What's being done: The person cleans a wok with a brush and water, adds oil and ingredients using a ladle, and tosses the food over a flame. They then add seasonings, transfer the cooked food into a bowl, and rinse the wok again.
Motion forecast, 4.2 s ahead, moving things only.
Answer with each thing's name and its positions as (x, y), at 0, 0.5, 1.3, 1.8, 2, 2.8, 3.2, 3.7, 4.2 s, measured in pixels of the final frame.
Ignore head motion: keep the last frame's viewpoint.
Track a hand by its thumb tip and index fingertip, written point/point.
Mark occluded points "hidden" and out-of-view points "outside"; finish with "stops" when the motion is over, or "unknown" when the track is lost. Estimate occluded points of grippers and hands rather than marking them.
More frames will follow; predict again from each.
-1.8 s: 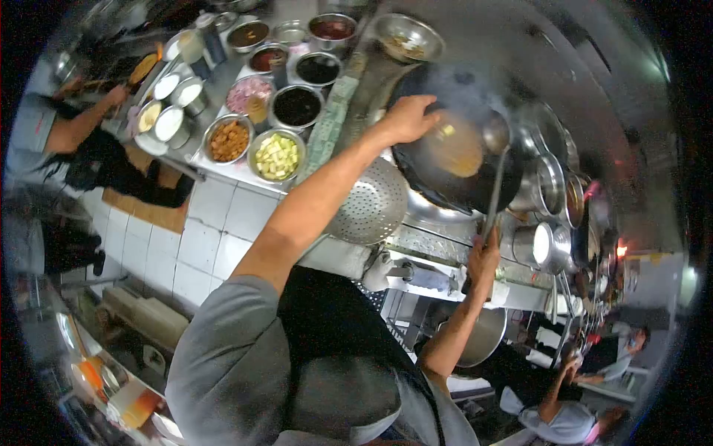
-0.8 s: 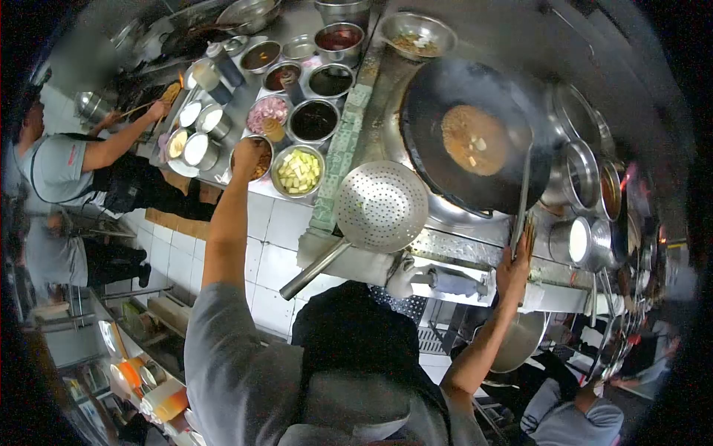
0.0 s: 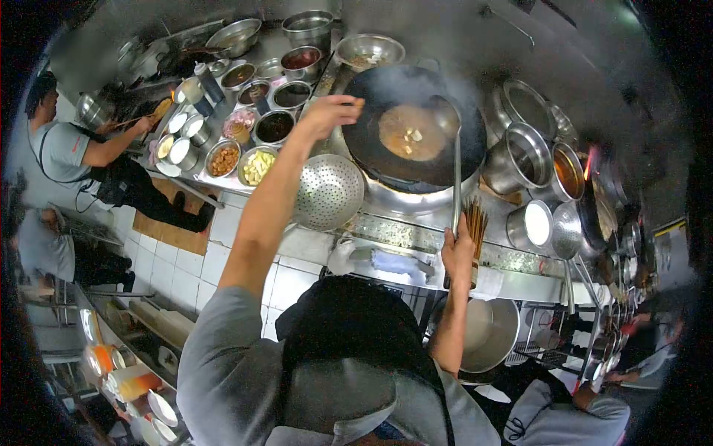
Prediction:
long steel ladle: (458, 173) (456, 165) (460, 149) (418, 166) (438, 159) (450, 163) (429, 184) (458, 141) (430, 145)
left hand: (350, 108)/(353, 102) (323, 106)/(320, 99) (380, 199)/(387, 187) (412, 190)/(401, 188) (411, 195)/(397, 193) (415, 197)/(401, 197) (415, 199)/(400, 199) (409, 184)/(397, 185) (407, 183)/(396, 184)
right hand: (450, 230)/(462, 214) (442, 228)/(457, 209) (470, 219)/(480, 200) (454, 211)/(448, 212) (464, 226)/(469, 203) (465, 211)/(462, 208) (462, 210)/(446, 208) (454, 234)/(468, 211) (450, 203)/(458, 183)

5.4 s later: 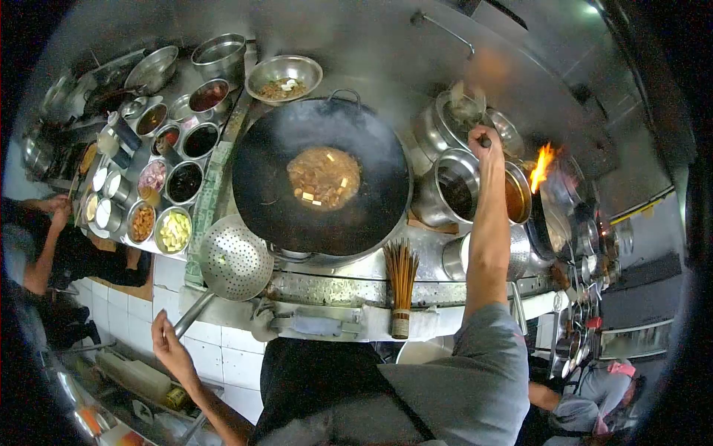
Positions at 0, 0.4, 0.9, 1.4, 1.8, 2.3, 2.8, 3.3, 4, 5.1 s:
long steel ladle: (471, 120) (482, 124) (492, 136) (485, 166) (485, 266) (470, 306) (473, 312) (475, 310) (480, 314) (464, 296)
left hand: (166, 322)/(165, 313) (169, 333)/(169, 327) (266, 401)/(265, 388) unknown
right hand: (480, 128)/(483, 128) (474, 136)/(469, 140) (485, 168)/(489, 169) (478, 209)/(487, 193) (427, 328)/(429, 331) (447, 340)/(460, 333) (449, 350)/(458, 344) (448, 350)/(460, 342) (453, 351)/(460, 340) (445, 357)/(438, 359)

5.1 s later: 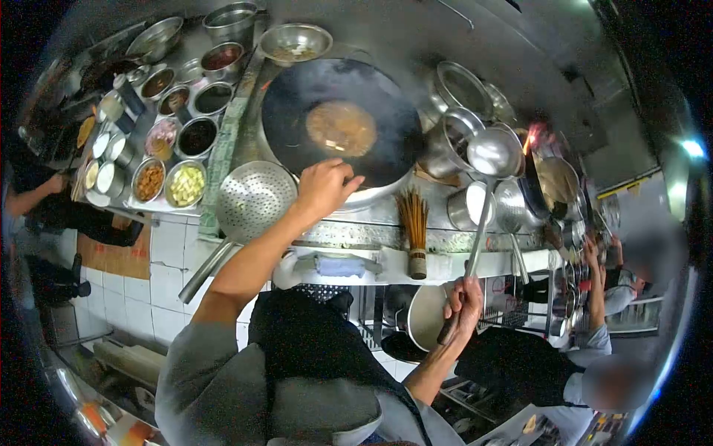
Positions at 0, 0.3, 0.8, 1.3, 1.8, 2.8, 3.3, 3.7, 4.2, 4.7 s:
black wok: (340, 125) (339, 124) (331, 137) (343, 124) (340, 135) (337, 136) (344, 126) stops
long steel ladle: (485, 217) (417, 184) (405, 150) (398, 162) (406, 161) (415, 161) (405, 166) (432, 163) (473, 180) (477, 180)
white cloth: (285, 270) (285, 270) (285, 270) (285, 270) (285, 270) (285, 270) (285, 270) (285, 270) (285, 270) (265, 274)
left hand: (360, 179)/(347, 179) (349, 184)/(332, 195) (349, 209)/(338, 216) (355, 187)/(344, 195) (361, 188)/(346, 197) (352, 196)/(337, 205) (353, 188)/(339, 198) (348, 187)/(339, 190) (291, 275)/(268, 253) (263, 267)/(261, 251)
right hand: (474, 277)/(467, 280) (422, 246)/(417, 249) (401, 224)/(397, 204) (393, 238)/(401, 212) (396, 248)/(405, 222) (404, 242)/(410, 219) (398, 241)/(406, 217) (407, 255)/(412, 240) (448, 223)/(460, 219) (467, 223)/(478, 210)

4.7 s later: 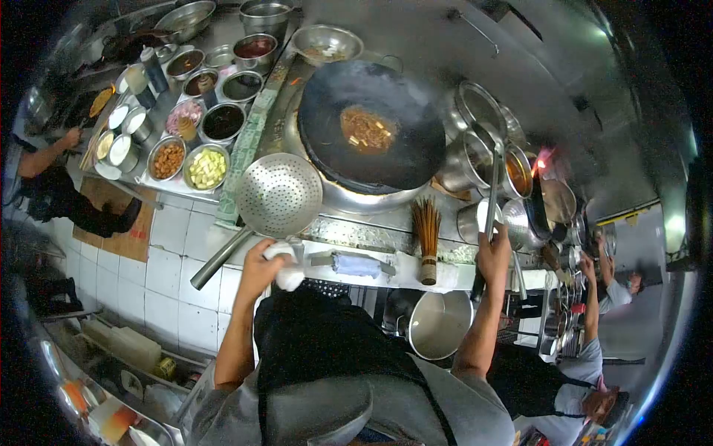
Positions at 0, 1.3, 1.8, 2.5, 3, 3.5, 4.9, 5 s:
black wok: (371, 126) (367, 147) (375, 141) (374, 134) (376, 151) (374, 162) (402, 431) (402, 430)
long steel ladle: (494, 195) (451, 197) (455, 186) (454, 185) (408, 194) (394, 247) outside outside
white cloth: (285, 265) (354, 227) (368, 193) (352, 192) (331, 223) (312, 233) (362, 421) (362, 421)
left hand: (284, 258)/(282, 243) (360, 202)/(365, 211) (372, 181)/(378, 190) (361, 181)/(362, 188) (344, 218)/(343, 219) (325, 231)/(321, 231) (362, 425)/(362, 424) (362, 425)/(362, 425)
right hand: (481, 233)/(492, 222) (436, 265)/(437, 260) (443, 254)/(447, 244) (457, 181)/(458, 195) (422, 196)/(409, 203) (406, 266)/(401, 268) outside outside

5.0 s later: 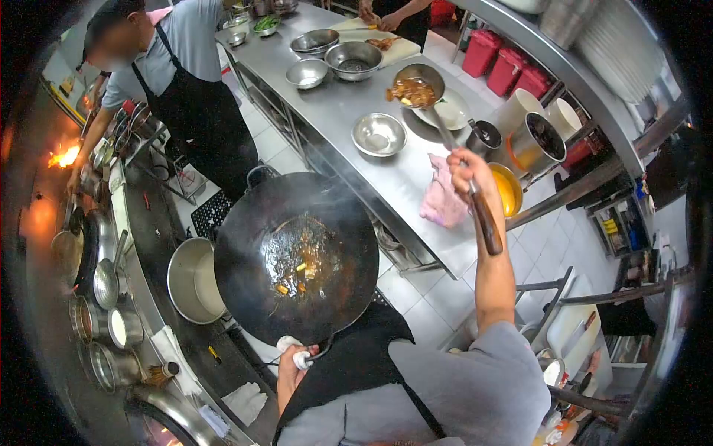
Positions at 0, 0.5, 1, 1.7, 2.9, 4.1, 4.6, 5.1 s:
black wok: (296, 259) (285, 267) (285, 269) (286, 266) (261, 242) (256, 244) (248, 247) (260, 246)
long steel ladle: (446, 136) (452, 107) (449, 106) (451, 109) (316, 260) (277, 269) (317, 251) (272, 278)
white cloth: (296, 353) (295, 360) (294, 361) (292, 357) (272, 310) (262, 305) (248, 310) (262, 305)
left hand: (301, 348)/(301, 349) (298, 354)/(301, 354) (297, 354)/(300, 354) (296, 351)/(301, 351) (278, 305)/(278, 305) (267, 300)/(268, 301) (255, 304)/(253, 306) (268, 299)/(266, 299)
right hand: (453, 150)/(454, 160) (448, 110)/(450, 114) (446, 116)/(447, 120) (451, 122)/(452, 119) (320, 274)/(318, 263) (288, 282)/(286, 278) (321, 266)/(320, 255) (293, 293)/(290, 289)

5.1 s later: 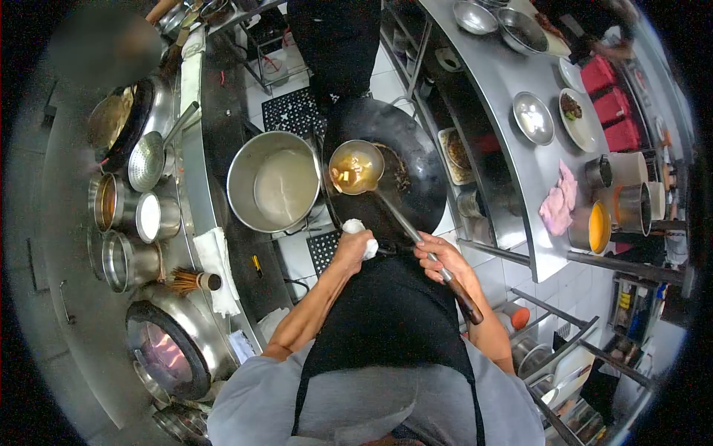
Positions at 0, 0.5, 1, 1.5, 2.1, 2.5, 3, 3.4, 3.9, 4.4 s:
black wok: (384, 173) (416, 196) (427, 204) (431, 208) (430, 211) (357, 231) (188, 353) (179, 371) (165, 362) (161, 360)
long steel ladle: (399, 217) (523, 188) (594, 139) (592, 141) (589, 140) (505, 195) (244, 314) (220, 377) (159, 345) (98, 250)
white cloth: (361, 239) (380, 261) (399, 270) (408, 276) (410, 291) (362, 342) (253, 399) (232, 404) (210, 380) (205, 379)
left hand: (371, 234)/(368, 234) (389, 253)/(387, 256) (404, 261)/(403, 265) (411, 266)/(411, 270) (415, 281)/(414, 284) (363, 335)/(364, 339) (253, 394)/(251, 392) (222, 402)/(226, 395) (202, 378)/(203, 377) (199, 374)/(201, 376)
right hand: (420, 244)/(414, 237) (530, 223)/(521, 208) (587, 149)/(585, 148) (589, 155)/(592, 144) (583, 153)/(586, 144) (585, 170)/(579, 160) (306, 340)/(295, 324) (241, 386)/(240, 380) (178, 351)/(177, 340) (105, 255)/(107, 252)

